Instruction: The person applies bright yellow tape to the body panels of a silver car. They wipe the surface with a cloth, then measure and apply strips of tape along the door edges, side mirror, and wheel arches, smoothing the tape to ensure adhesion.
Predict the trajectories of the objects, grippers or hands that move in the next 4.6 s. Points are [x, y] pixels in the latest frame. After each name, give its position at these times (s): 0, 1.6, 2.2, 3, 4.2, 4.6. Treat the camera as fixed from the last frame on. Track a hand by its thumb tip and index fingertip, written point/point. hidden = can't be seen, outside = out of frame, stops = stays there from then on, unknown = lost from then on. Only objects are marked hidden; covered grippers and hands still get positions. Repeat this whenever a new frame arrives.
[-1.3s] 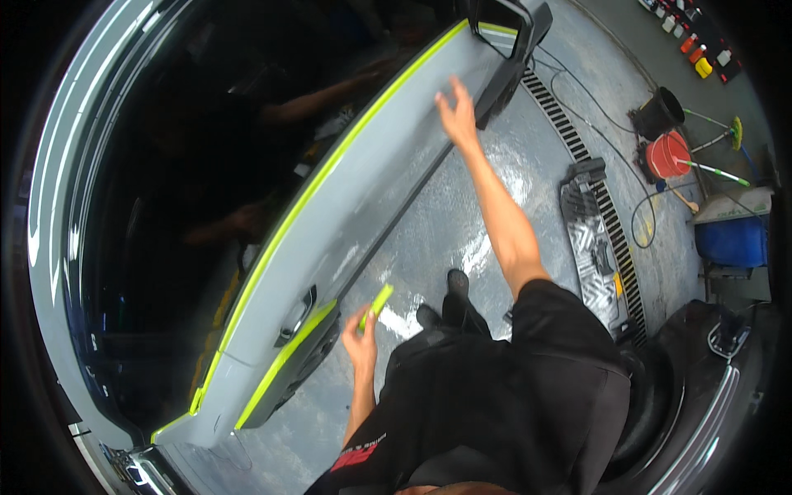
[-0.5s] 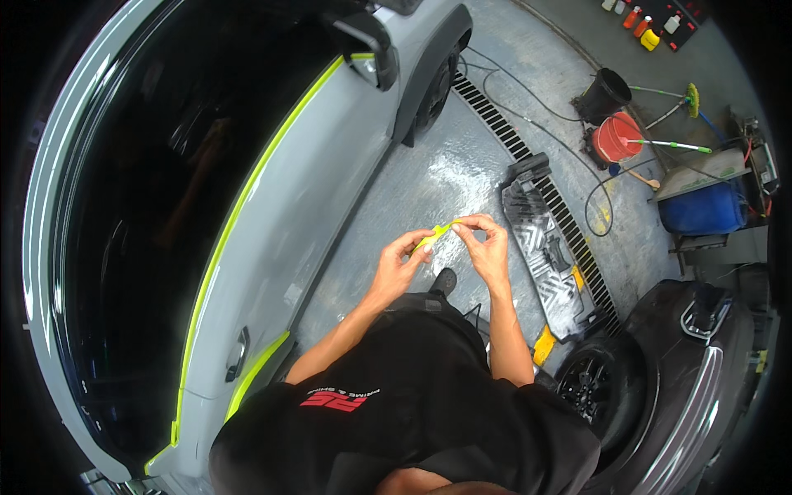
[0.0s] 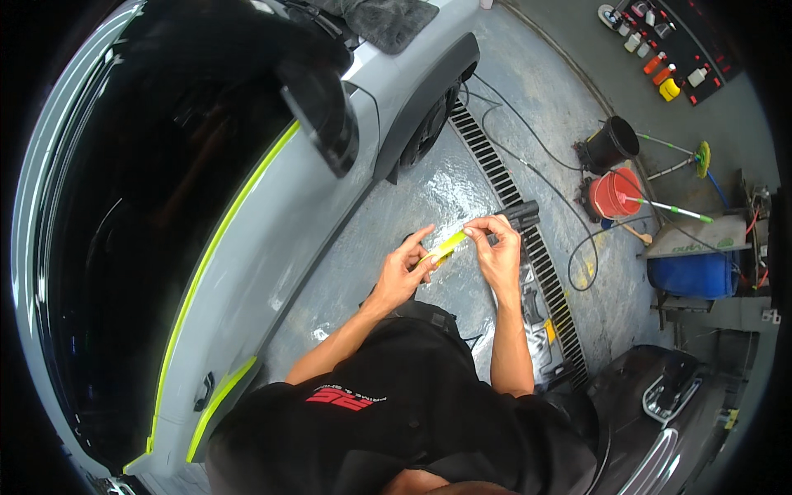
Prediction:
roll of neon yellow tape: [439, 254] [446, 57] [438, 66] [425, 85] [415, 99] [412, 108]
left hand: [436, 258]/[435, 234] [450, 58]/[444, 58] [440, 67]/[435, 68] [428, 82]/[421, 86] [418, 91]/[412, 97] [418, 105]/[410, 103]
right hand: [469, 228]/[470, 224] [468, 46]/[468, 46] [466, 45]/[467, 46] [468, 42]/[469, 42] [449, 58]/[456, 50] [444, 63]/[454, 52]

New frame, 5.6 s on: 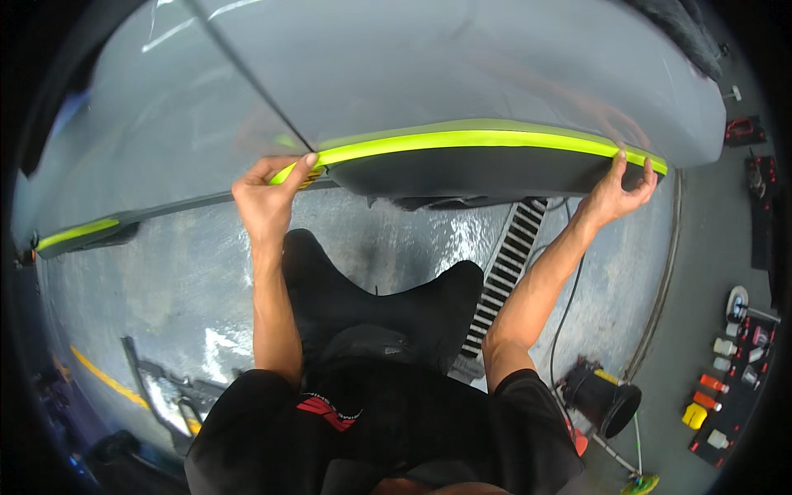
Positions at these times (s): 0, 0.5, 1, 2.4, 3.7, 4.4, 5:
roll of neon yellow tape: [296, 174] [304, 171] [316, 165] [294, 201] [322, 183] [337, 178] [333, 193]
left hand: [309, 155]/[299, 159] [322, 150]/[310, 154] [335, 151]/[322, 155] [304, 200]/[301, 192] [329, 173]/[326, 176] [344, 168]/[341, 174] [337, 191]/[335, 181]
right hand: [621, 149]/[646, 157] [554, 133]/[562, 131] [541, 137]/[548, 125] [418, 152]/[397, 143] [425, 155]/[403, 142] [392, 164]/[371, 152] [362, 179]/[344, 166]

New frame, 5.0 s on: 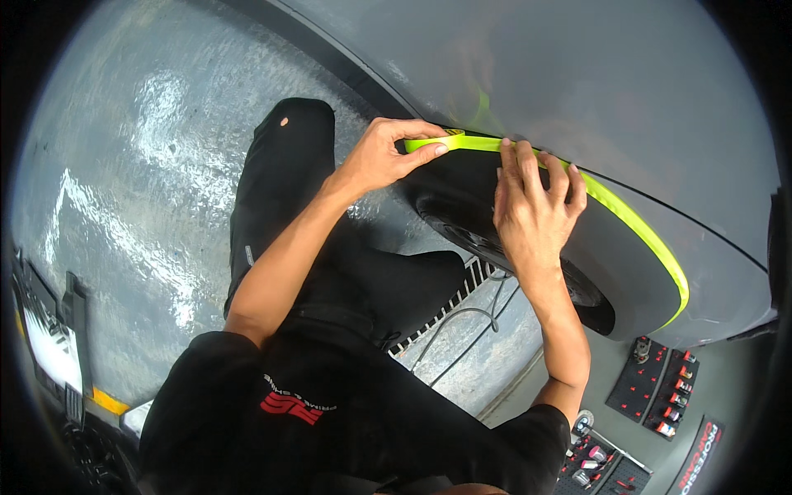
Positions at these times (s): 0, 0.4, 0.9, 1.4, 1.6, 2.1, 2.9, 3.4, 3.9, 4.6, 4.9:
roll of neon yellow tape: [431, 142] [405, 133] [406, 128] [418, 126] [417, 125] [401, 130] [408, 130] [388, 183] [369, 186] [513, 257] [519, 269]
left hand: [446, 148]/[446, 132] [425, 135]/[417, 130] [423, 127]/[412, 122] [436, 125]/[416, 119] [434, 125]/[416, 119] [415, 128]/[405, 126] [411, 130]/[410, 126] [392, 177]/[391, 171] [375, 178]/[374, 176] [500, 265]/[511, 243] [501, 288]/[516, 270]
right hand: [507, 174]/[513, 142] [510, 180]/[507, 143] [505, 174]/[500, 140] [481, 162]/[482, 136] [469, 159]/[467, 132] [446, 158]/[444, 132] [439, 155]/[439, 134] [420, 162]/[432, 143] [554, 199]/[571, 176] [620, 340]/[626, 335] [536, 306]/[556, 296]

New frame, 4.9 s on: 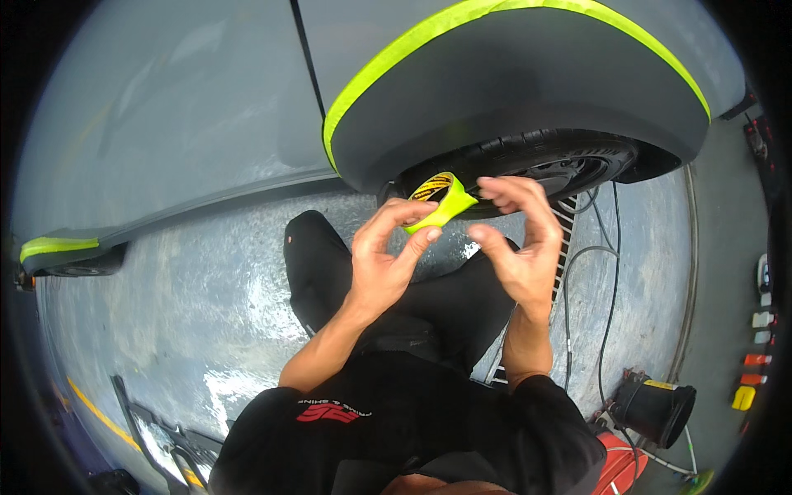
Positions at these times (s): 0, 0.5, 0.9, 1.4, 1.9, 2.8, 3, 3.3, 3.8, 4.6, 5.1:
roll of neon yellow tape: [436, 203] [496, 207] [723, 80] [727, 85] [700, 76] [582, 14] [561, 3] [494, 4] [410, 10] [416, 26] [378, 39]
left hand: [438, 233]/[431, 207] [485, 254]/[481, 209] unknown
right hand: [475, 219]/[489, 189] [674, 155]/[679, 152] [718, 159]/[713, 160] [676, 135]/[672, 139] [677, 137]/[676, 144] [681, 133]/[681, 139] [682, 127]/[684, 134] [679, 116]/[687, 128] [671, 105]/[689, 127] [644, 85]/[676, 112] [618, 55]/[665, 80]

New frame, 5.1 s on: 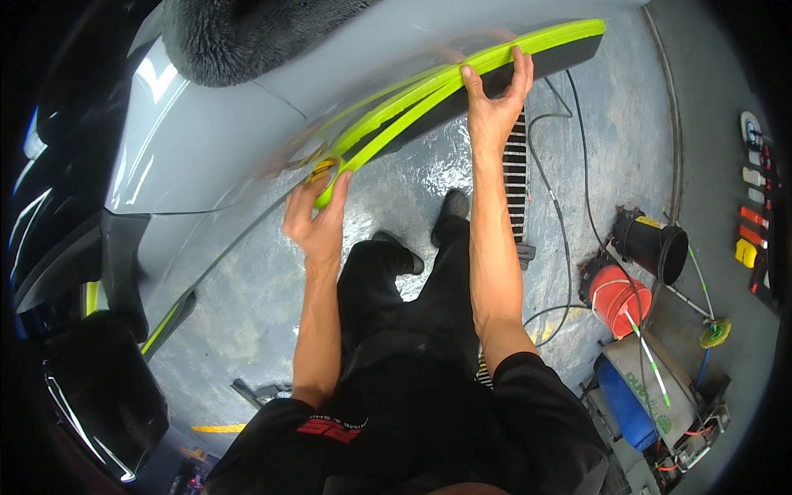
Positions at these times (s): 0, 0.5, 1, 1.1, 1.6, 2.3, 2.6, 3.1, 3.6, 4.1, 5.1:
roll of neon yellow tape: [327, 181] [300, 201] [290, 196] [293, 195] [303, 182] [322, 186] [309, 203] [308, 195] [314, 187] [307, 209] [316, 183]
left hand: [345, 179]/[327, 178] [308, 190]/[296, 197] [301, 173]/[291, 185] [304, 173]/[293, 184] [312, 167]/[302, 175] [328, 172]/[319, 181] [319, 195]/[306, 203] [309, 184]/[307, 183] [315, 177]/[312, 176] [310, 196]/[306, 193] [315, 173]/[315, 172]
right hand: [460, 67]/[519, 49] [459, 68]/[521, 49] [442, 72]/[511, 50] [434, 76]/[505, 52] [384, 104]/[460, 62] [370, 113]/[431, 69] [374, 114]/[434, 69] [370, 117]/[430, 68] [374, 111]/[434, 66] [371, 112]/[429, 71] [356, 130]/[401, 95]

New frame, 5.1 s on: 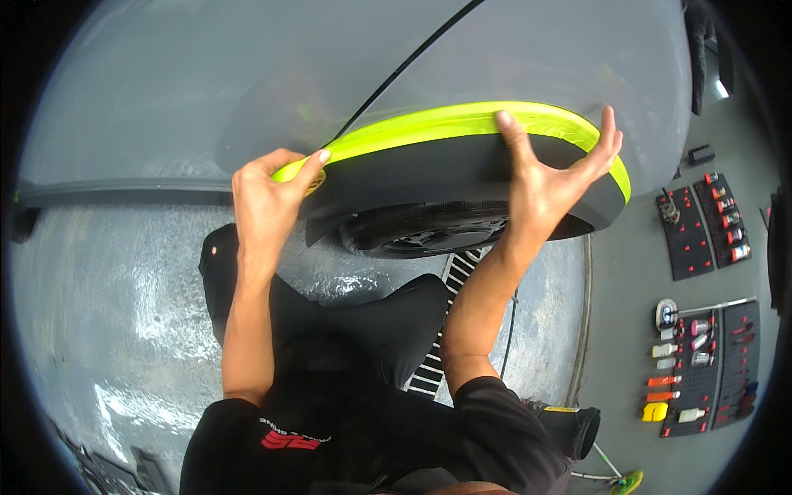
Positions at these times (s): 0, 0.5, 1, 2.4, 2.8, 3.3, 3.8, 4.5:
roll of neon yellow tape: [299, 174] [305, 170] [321, 170] [292, 206] [287, 206] [282, 209] [294, 206] [303, 199]
left hand: [324, 153]/[310, 161] [331, 155]/[318, 161] [342, 158]/[324, 166] [295, 195]/[292, 199] [292, 191]/[293, 196] [288, 196]/[288, 198] [300, 191]/[298, 196] [309, 191]/[307, 195]
right hand: [497, 115]/[610, 109] [469, 116]/[580, 101] [413, 127]/[529, 84] [400, 133]/[511, 84] [376, 149]/[467, 87] [345, 163]/[441, 107] [355, 154]/[447, 103] [356, 154]/[442, 100]

